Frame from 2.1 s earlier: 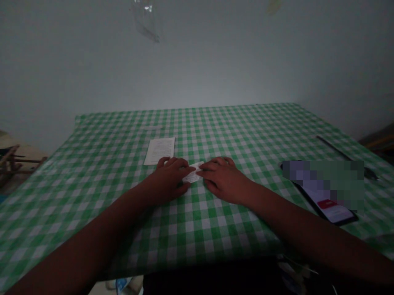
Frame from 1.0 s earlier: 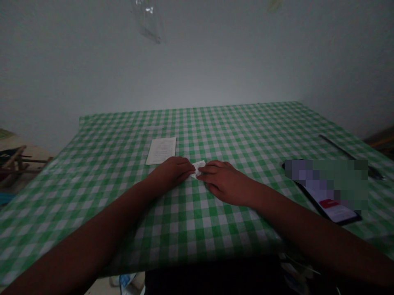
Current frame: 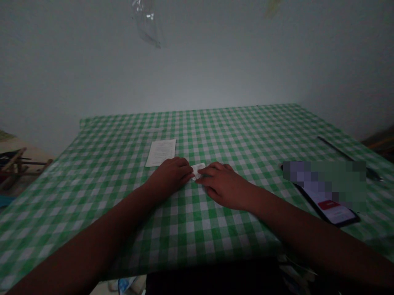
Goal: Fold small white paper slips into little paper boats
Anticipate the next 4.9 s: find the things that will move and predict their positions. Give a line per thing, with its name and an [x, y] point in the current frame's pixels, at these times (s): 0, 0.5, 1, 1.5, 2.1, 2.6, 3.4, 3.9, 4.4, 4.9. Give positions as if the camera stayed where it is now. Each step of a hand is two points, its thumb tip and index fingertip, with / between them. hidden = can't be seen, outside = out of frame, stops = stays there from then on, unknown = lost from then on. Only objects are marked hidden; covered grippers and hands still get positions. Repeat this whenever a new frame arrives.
left hand: [193, 176]/[192, 175] [192, 177]/[194, 174] [192, 177]/[194, 174] [192, 177]/[192, 173] [193, 179]/[194, 170] [193, 178]/[193, 166] [193, 175]/[191, 172] [192, 176]/[192, 175] [192, 176]/[195, 171] [189, 174]/[193, 171]
right hand: [206, 188]/[196, 183] [205, 186]/[194, 178] [204, 185]/[193, 175] [203, 182]/[195, 178] [206, 183]/[195, 178] [206, 184]/[195, 179] [207, 186]/[196, 183] [205, 186]/[193, 182] [205, 187]/[193, 179] [205, 189]/[194, 182]

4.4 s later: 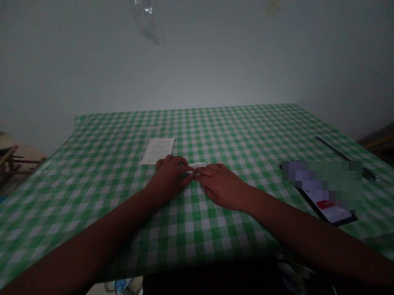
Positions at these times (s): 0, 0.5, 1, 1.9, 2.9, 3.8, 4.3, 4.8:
left hand: [191, 175]/[194, 170] [188, 173]/[192, 169] [182, 168]/[192, 168] [191, 175]/[194, 172] [192, 177]/[194, 175] [193, 177]/[197, 177] [193, 177]/[197, 179] [193, 176]/[198, 175]
right hand: [204, 186]/[192, 178] [205, 188]/[193, 181] [205, 187]/[193, 182] [207, 179]/[194, 176] [200, 190]/[195, 173] [201, 189]/[195, 172] [212, 172]/[207, 167] [212, 166]/[204, 164]

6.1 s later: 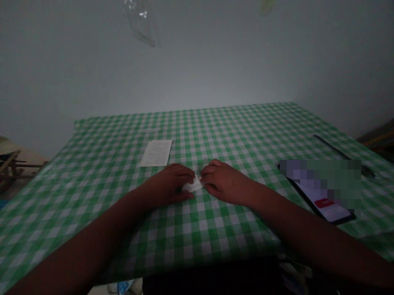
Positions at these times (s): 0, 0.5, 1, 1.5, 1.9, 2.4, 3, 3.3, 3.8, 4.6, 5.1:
folded white paper slip: [194, 184] [196, 187] [197, 186] [197, 183] [196, 180] [197, 174] [196, 174] [196, 174] [193, 171] [185, 168] [184, 169]
left hand: [192, 196]/[195, 186] [192, 194]/[198, 190] [191, 187]/[197, 187] [192, 183]/[194, 185] [195, 185]/[195, 183] [194, 177]/[196, 175] [192, 173]/[193, 173] [190, 175]/[193, 173] [192, 172]/[193, 171] [184, 172]/[185, 167] [183, 172]/[186, 169]
right hand: [205, 186]/[203, 188] [205, 190]/[200, 190] [201, 186]/[201, 188] [200, 181]/[201, 182] [200, 178]/[202, 180] [201, 173]/[200, 172] [201, 184]/[195, 172] [206, 179]/[203, 166] [197, 179]/[192, 173] [189, 166]/[187, 160] [189, 166]/[188, 161]

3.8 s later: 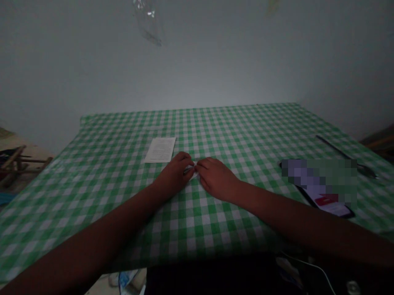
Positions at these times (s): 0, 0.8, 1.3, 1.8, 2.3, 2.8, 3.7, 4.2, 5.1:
folded white paper slip: [195, 168] [188, 165] [187, 166] [187, 166] [186, 166] [184, 167] [190, 167] [193, 165] [195, 158]
left hand: [194, 169]/[195, 167] [187, 168]/[188, 163] [186, 168]/[188, 166] [182, 169]/[188, 167] [178, 173]/[189, 170] [174, 175]/[180, 175] [180, 176]/[186, 179] [179, 176]/[188, 177] [187, 179]/[199, 169]
right hand: [199, 175]/[195, 169] [192, 162]/[190, 157] [191, 162]/[191, 158] [191, 162]/[190, 158] [191, 162]/[190, 158] [192, 162]/[190, 157] [200, 162]/[193, 155] [205, 166]/[201, 166] [201, 163]/[196, 164]

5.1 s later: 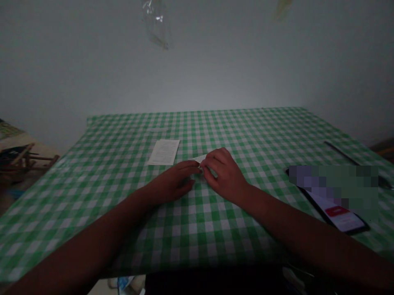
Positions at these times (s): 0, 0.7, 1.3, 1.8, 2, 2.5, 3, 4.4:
folded white paper slip: [199, 162] [199, 175] [201, 173] [199, 169] [199, 170] [200, 169] [195, 166] [194, 167]
left hand: [191, 183]/[203, 173] [195, 187]/[200, 170] [195, 181]/[198, 171] [194, 175]/[199, 175] [193, 174]/[199, 171] [197, 172]/[198, 170] [190, 168]/[193, 166] [187, 172]/[193, 173]
right hand: [205, 167]/[201, 168] [202, 181]/[197, 178] [207, 179]/[204, 174] [202, 172]/[203, 175] [202, 169]/[206, 171] [203, 167]/[207, 165] [200, 179]/[192, 172] [204, 182]/[191, 178]

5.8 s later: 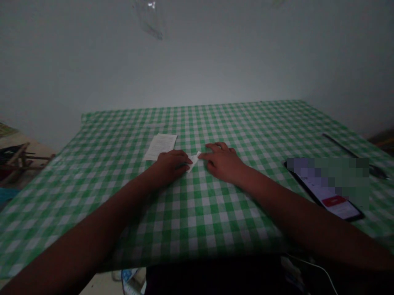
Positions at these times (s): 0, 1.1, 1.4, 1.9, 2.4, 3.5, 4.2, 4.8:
left hand: [188, 167]/[193, 165] [188, 168]/[192, 165] [193, 171]/[192, 166] [191, 170]/[195, 163] [190, 169]/[194, 166] [190, 167]/[191, 167] [184, 162]/[185, 161] [179, 159]/[178, 160]
right hand: [208, 164]/[198, 157] [208, 162]/[199, 158] [207, 160]/[201, 155] [199, 166]/[197, 163] [199, 163]/[199, 163] [195, 166]/[195, 168] [198, 162]/[196, 163] [201, 159]/[197, 160]

